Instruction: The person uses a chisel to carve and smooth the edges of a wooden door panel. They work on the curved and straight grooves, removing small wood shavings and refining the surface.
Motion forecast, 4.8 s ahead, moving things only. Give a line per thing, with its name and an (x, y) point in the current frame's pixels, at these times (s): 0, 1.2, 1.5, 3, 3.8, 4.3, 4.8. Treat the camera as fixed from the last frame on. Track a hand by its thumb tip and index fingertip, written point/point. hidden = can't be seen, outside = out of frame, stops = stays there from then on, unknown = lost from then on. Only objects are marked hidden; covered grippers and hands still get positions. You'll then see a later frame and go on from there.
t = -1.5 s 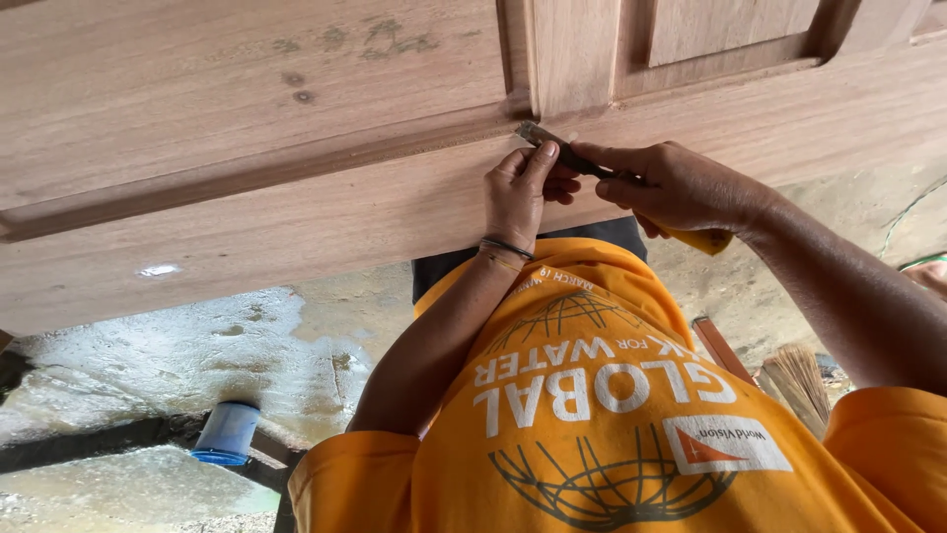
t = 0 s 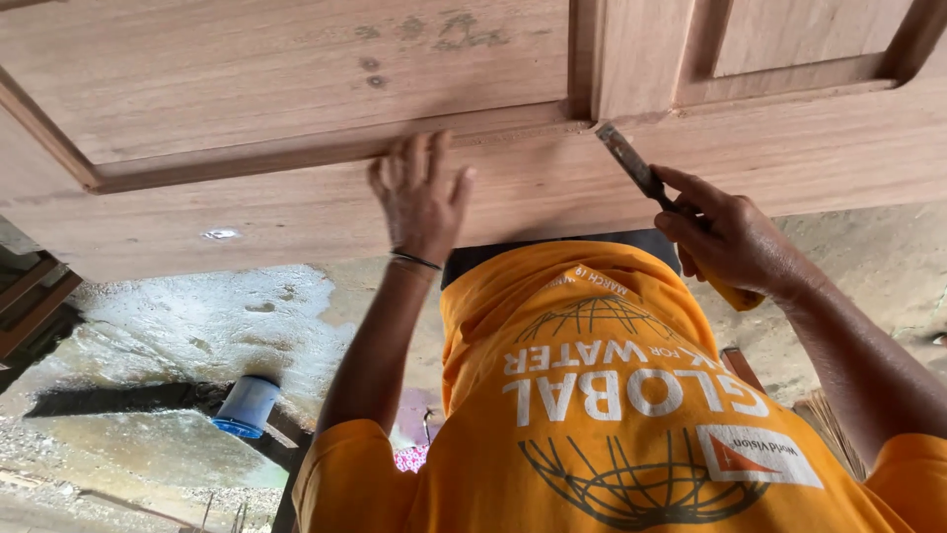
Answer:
yellow-handled chisel: (679, 218) (605, 219) (573, 185) (590, 139) (580, 125) (558, 130) (535, 134)
left hand: (470, 166)/(444, 132) (453, 192)/(458, 179) (525, 208)/(520, 180) (499, 141)/(526, 145) (494, 134)/(519, 134) (476, 133)/(500, 139) (455, 136)/(479, 140)
right hand: (665, 222)/(653, 173) (595, 225)/(583, 192) (563, 188)/(553, 155) (556, 134)/(514, 126) (550, 121)/(509, 117) (528, 128)/(491, 124) (506, 128)/(469, 128)

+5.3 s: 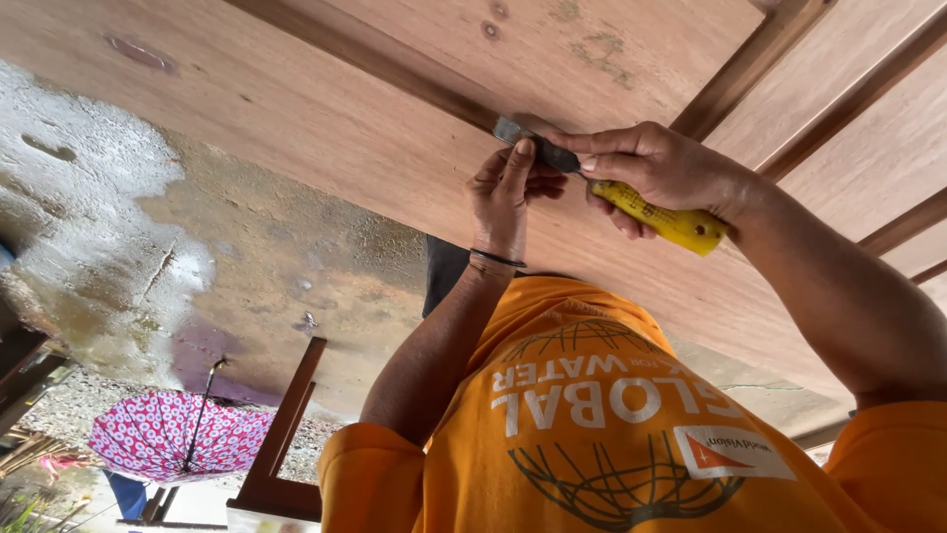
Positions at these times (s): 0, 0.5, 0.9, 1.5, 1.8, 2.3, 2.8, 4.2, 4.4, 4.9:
yellow-handled chisel: (608, 188) (594, 182) (595, 177) (571, 166) (569, 168) (604, 129) (694, 233) (627, 208) (616, 201) (587, 183)
left hand: (530, 141)/(544, 159) (514, 135)/(528, 152) (510, 132)/(524, 153) (486, 121)/(502, 143) (482, 122)/(498, 145) (411, 101)/(414, 90) (564, 208)/(568, 206) (548, 160)/(555, 173) (539, 151)/(548, 165) (509, 136)/(519, 151)
right hand: (599, 172)/(557, 146) (587, 170)/(533, 152) (586, 163)/(539, 137) (555, 145)/(513, 117) (550, 146)/(508, 118) (595, 100)/(540, 51) (686, 217)/(645, 178) (613, 196)/(576, 162) (603, 186)/(566, 153) (576, 173)/(534, 135)

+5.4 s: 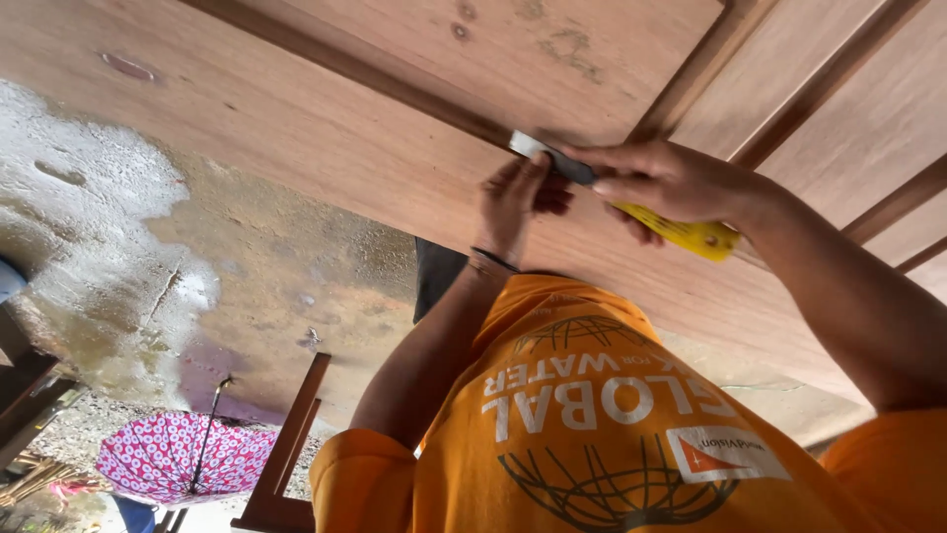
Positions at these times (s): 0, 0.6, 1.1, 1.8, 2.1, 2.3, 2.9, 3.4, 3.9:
yellow-handled chisel: (620, 198) (748, 262) (745, 314) (648, 295) (603, 317) (583, 322) (531, 328) (546, 340) (549, 346)
left hand: (545, 154)/(549, 171) (527, 184)/(526, 138) (430, 136)/(425, 104) (416, 102)/(428, 105) (425, 94)/(424, 105) (428, 99)/(432, 101) (460, 116)/(464, 122) (464, 157)/(501, 133) (580, 199)/(614, 179)
right hand: (612, 192)/(578, 161) (731, 270)/(706, 205) (735, 321)/(731, 249) (627, 305)/(642, 276) (583, 324)/(599, 297) (562, 328)/(580, 303) (513, 331)/(539, 307) (532, 339)/(551, 315) (537, 347)/(556, 323)

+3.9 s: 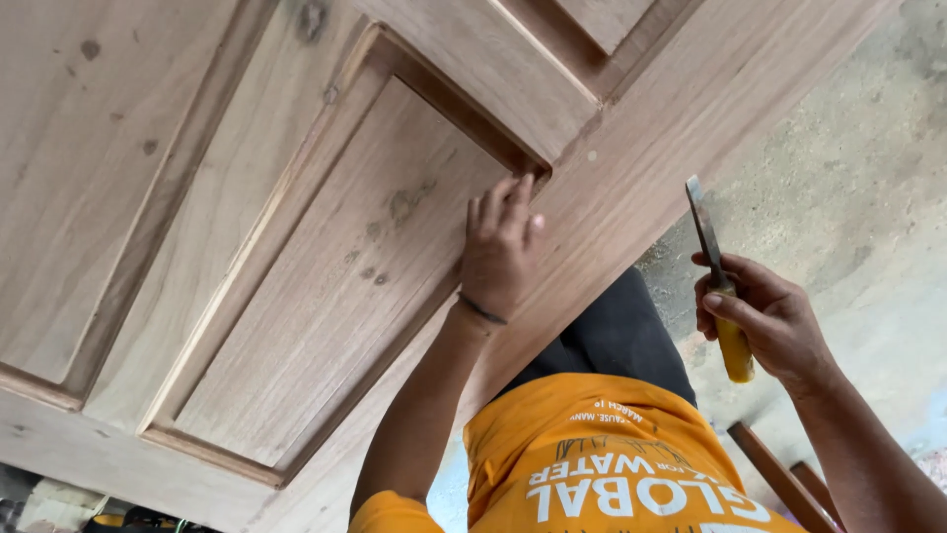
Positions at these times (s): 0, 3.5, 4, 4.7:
yellow-handled chisel: (719, 281) hidden (762, 121) outside
left hand: (536, 213)/(529, 172) (516, 325)/(515, 308) (606, 236)/(557, 204) (652, 185)/(601, 143)
right hand: (709, 299)/(696, 259) outside (733, 147)/(698, 129) (890, 13)/outside

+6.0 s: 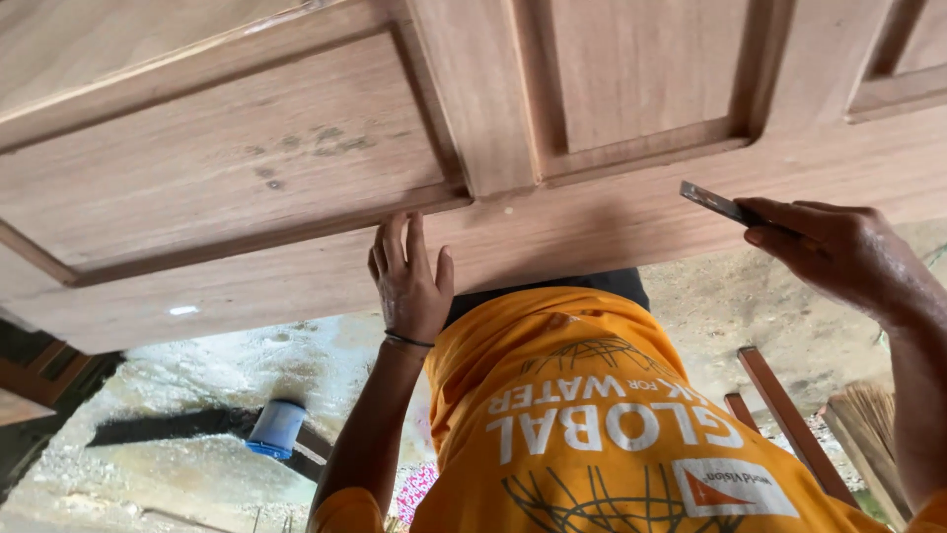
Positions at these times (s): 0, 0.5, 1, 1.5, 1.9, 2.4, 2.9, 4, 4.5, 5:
yellow-handled chisel: (769, 228) (705, 231) (627, 235) (534, 272) (537, 281) (412, 310) (355, 335) (308, 323) (278, 325) (404, 187)
left hand: (443, 247)/(419, 215) (480, 233)/(447, 203) (401, 239)/(368, 215) (434, 188)/(403, 183) (419, 220)/(406, 211) (252, 260)/(237, 252) (151, 278)/(131, 266) (139, 286)/(108, 269) (200, 283)/(179, 265) (139, 278)/(118, 268)
right hand: (756, 238)/(744, 201) (711, 238)/(694, 198) (653, 234)/(639, 195) (572, 260)/(559, 223) (570, 264)/(563, 232) (465, 290)/(458, 256) (407, 319)/(406, 287) (369, 308)/(364, 277) (345, 309)/(339, 277) (450, 149)/(459, 142)

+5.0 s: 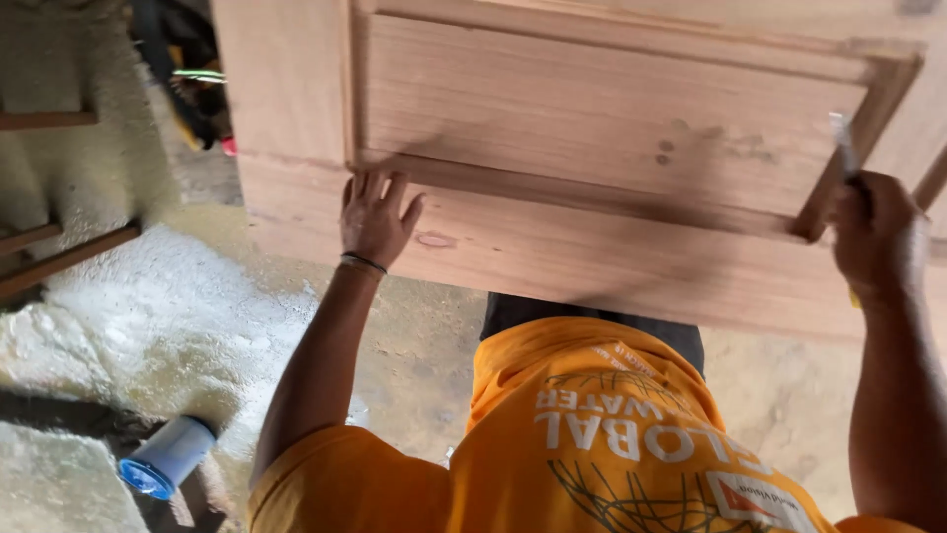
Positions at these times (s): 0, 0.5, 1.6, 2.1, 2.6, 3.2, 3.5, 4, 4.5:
yellow-handled chisel: (855, 200) (916, 205) outside outside outside stops
left hand: (424, 194)/(406, 176) (503, 215)/(476, 190) (817, 279)/(803, 241) (679, 242)/(672, 220) (552, 213)/(545, 201) (325, 254)/(326, 226) (333, 281)/(329, 260) (342, 300)/(335, 285) (348, 315)/(340, 301)
right hand: (844, 192)/(840, 192) (924, 184)/(922, 209) outside outside (775, 264)/(775, 237) (579, 235)/(574, 210) (486, 219)/(481, 194) (482, 160)/(478, 162) (385, 143)/(387, 140)

